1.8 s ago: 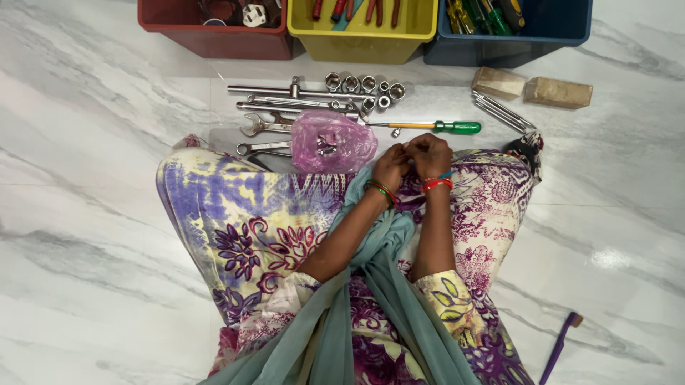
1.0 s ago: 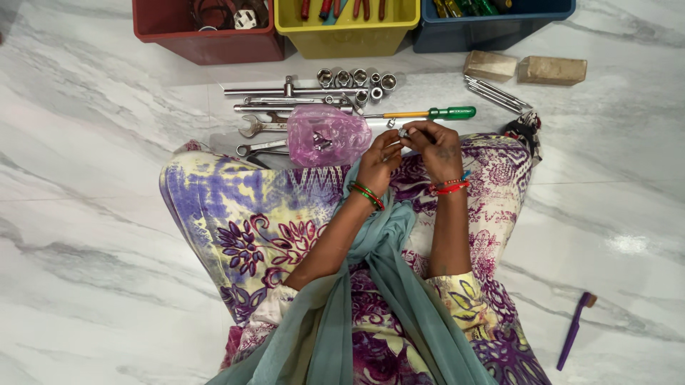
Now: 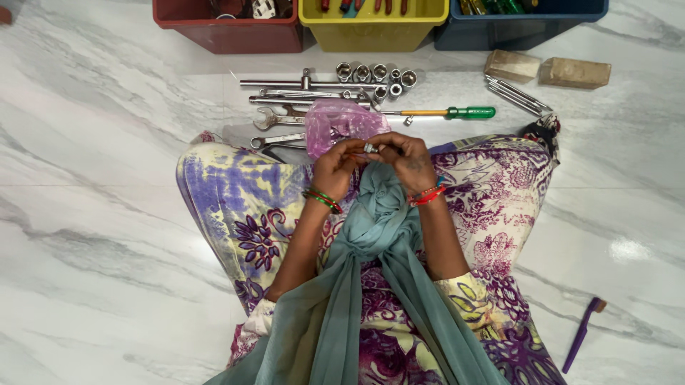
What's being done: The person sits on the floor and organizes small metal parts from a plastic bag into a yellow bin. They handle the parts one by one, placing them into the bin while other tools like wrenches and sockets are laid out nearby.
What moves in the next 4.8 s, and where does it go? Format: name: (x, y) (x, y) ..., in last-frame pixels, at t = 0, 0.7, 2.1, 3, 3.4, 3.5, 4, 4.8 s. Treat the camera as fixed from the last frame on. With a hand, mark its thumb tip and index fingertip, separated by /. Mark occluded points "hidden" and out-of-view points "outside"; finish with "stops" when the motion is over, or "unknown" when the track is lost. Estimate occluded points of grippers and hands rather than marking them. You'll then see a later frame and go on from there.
small silver metal nut: (370, 148) (342, 130) hidden hidden hidden hidden hidden hidden
left hand: (355, 159)/(363, 143) (328, 148)/(335, 130) (349, 150)/(356, 124) (406, 157)/(405, 135) (404, 157)/(397, 135) stops
right hand: (380, 148)/(370, 142) (359, 148)/(354, 128) (386, 136)/(380, 117) (428, 136)/(422, 121) (421, 136)/(416, 121) (420, 136)/(415, 121) (418, 138)/(411, 121) (412, 139)/(405, 126)

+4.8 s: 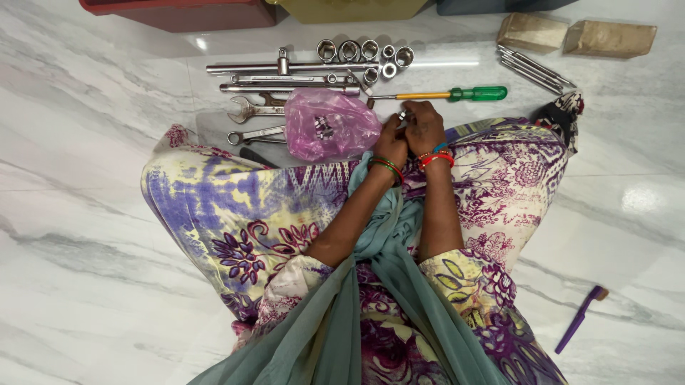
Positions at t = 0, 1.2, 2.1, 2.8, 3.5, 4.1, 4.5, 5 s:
small silver metal nut: (402, 115) (411, 114) (401, 107) (341, 125) (304, 133) (311, 126) hidden hidden
left hand: (404, 135)/(399, 113) (413, 141)/(403, 109) (412, 138)/(398, 102) (343, 146)/(338, 119) (306, 142)/(305, 121) (308, 145)/(309, 118) (304, 138)/(299, 115) (315, 145)/(287, 129)
right hand: (415, 119)/(407, 104) (430, 125)/(412, 105) (422, 117)/(408, 101) (364, 137)/(350, 121) (324, 154)/(314, 130) (335, 149)/(328, 122) (346, 140)/(343, 106) (350, 127)/(362, 88)

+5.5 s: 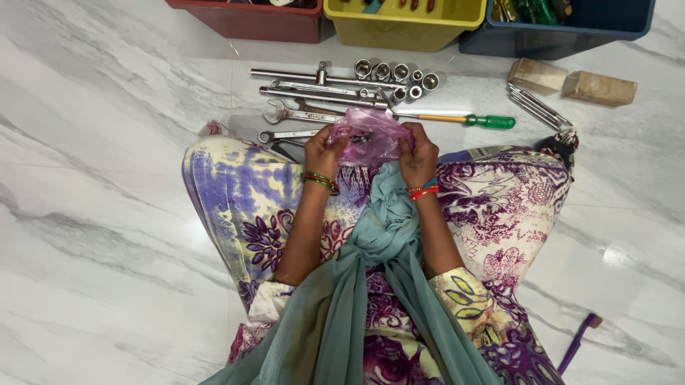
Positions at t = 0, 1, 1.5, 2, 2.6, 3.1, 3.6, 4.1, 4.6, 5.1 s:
pink plastic bag of small metal parts: (369, 137) (372, 127) (371, 124) (373, 130) (382, 131) (380, 130) (381, 139) (381, 145) (385, 152) (401, 150)
left hand: (347, 139)/(346, 126) (337, 127)/(336, 114) (339, 125)/(337, 113) (351, 150)/(341, 132) (368, 147)/(363, 130) (363, 136)/(351, 128) (361, 144)/(337, 125) (356, 159)/(339, 128) (388, 168)/(399, 144) (405, 173)/(428, 162)
right hand: (401, 134)/(404, 126) (424, 134)/(426, 126) (383, 184)/(368, 177) (390, 153)/(394, 134) (397, 148)/(393, 136) (391, 144)/(416, 121) (402, 157)/(419, 141) (427, 151)/(435, 143) (398, 172)/(403, 155) (380, 159)/(385, 124)

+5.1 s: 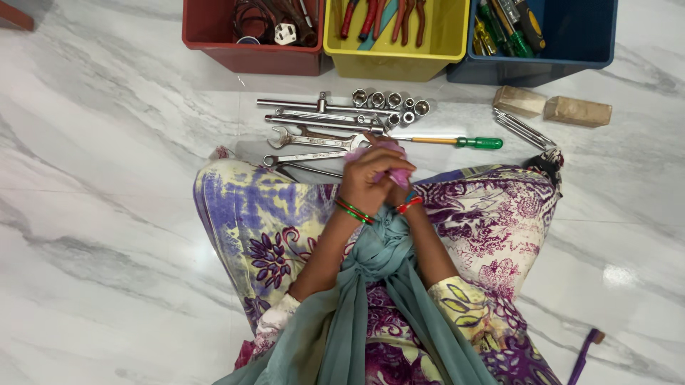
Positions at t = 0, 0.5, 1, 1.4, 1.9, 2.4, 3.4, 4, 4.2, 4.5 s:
pink plastic bag of small metal parts: (387, 163) (417, 147) (455, 155) (447, 159) (426, 187) (450, 142) (440, 155) (405, 188) (390, 190) (396, 174)
left hand: (391, 179)/(410, 166) (377, 155)/(368, 124) (403, 185)/(404, 151) (389, 167)/(391, 160) (383, 159)/(395, 171) (389, 175)/(395, 148) (397, 172)/(398, 161) (376, 161)/(378, 159) (373, 157)/(375, 168) (374, 158)/(380, 162)
right hand: (370, 174)/(373, 141) (405, 148)/(403, 145) (433, 140)/(422, 142) (409, 152)/(407, 161) (397, 167)/(393, 158) (429, 148)/(424, 149) (403, 156)/(406, 159) (387, 174)/(384, 156) (383, 178)/(378, 157) (388, 175)/(390, 153)

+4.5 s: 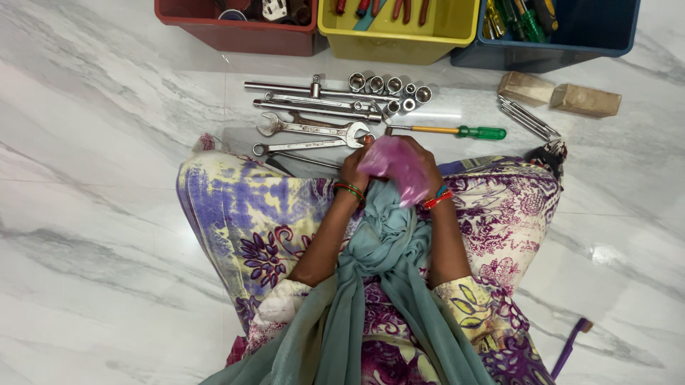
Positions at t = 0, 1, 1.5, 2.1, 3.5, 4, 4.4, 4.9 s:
pink plastic bag of small metal parts: (396, 166) (406, 142) (391, 157) (391, 150) (379, 157) (378, 158) (389, 151) (390, 157)
left hand: (372, 148)/(378, 151) (389, 158)/(380, 149) (377, 158)/(373, 151) (368, 147)/(370, 140) (371, 151)/(377, 139) (367, 149)/(373, 142) (374, 147)/(378, 144) (379, 156)/(378, 153)
right hand: (388, 168)/(390, 144) (399, 149)/(396, 143) (398, 160)/(388, 141) (380, 166)/(382, 140) (388, 162)/(382, 147) (379, 175)/(379, 143) (385, 160)/(387, 135) (382, 165)/(384, 141)

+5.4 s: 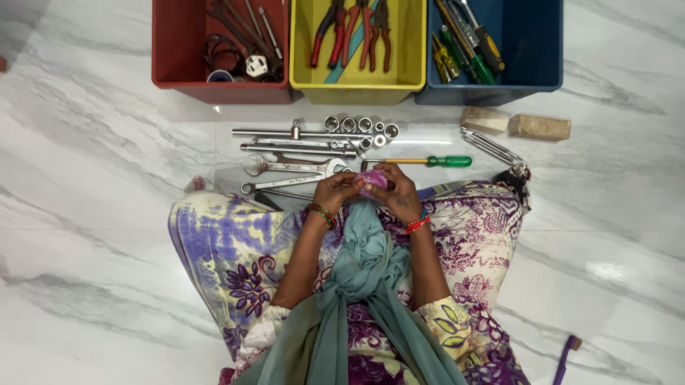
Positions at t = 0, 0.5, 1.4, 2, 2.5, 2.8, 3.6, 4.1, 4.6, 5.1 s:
pink plastic bag of small metal parts: (372, 182) (386, 190) (402, 185) (414, 167) (414, 161) (414, 164) (414, 164) (401, 169) (401, 181) (398, 194)
left hand: (359, 184)/(360, 177) (376, 193)/(375, 178) (395, 187)/(393, 174) (409, 169)/(407, 159) (409, 164)/(407, 155) (408, 169)/(407, 159) (407, 162)/(406, 156) (398, 173)/(391, 164) (395, 184)/(390, 172) (393, 197)/(389, 183)
right hand: (367, 186)/(374, 167) (389, 190)/(389, 174) (408, 187)/(407, 170) (422, 168)/(419, 154) (421, 159)/(418, 148) (421, 166)/(419, 151) (421, 160)/(415, 149) (405, 173)/(398, 155) (399, 197)/(392, 173) (397, 211)/(393, 190)

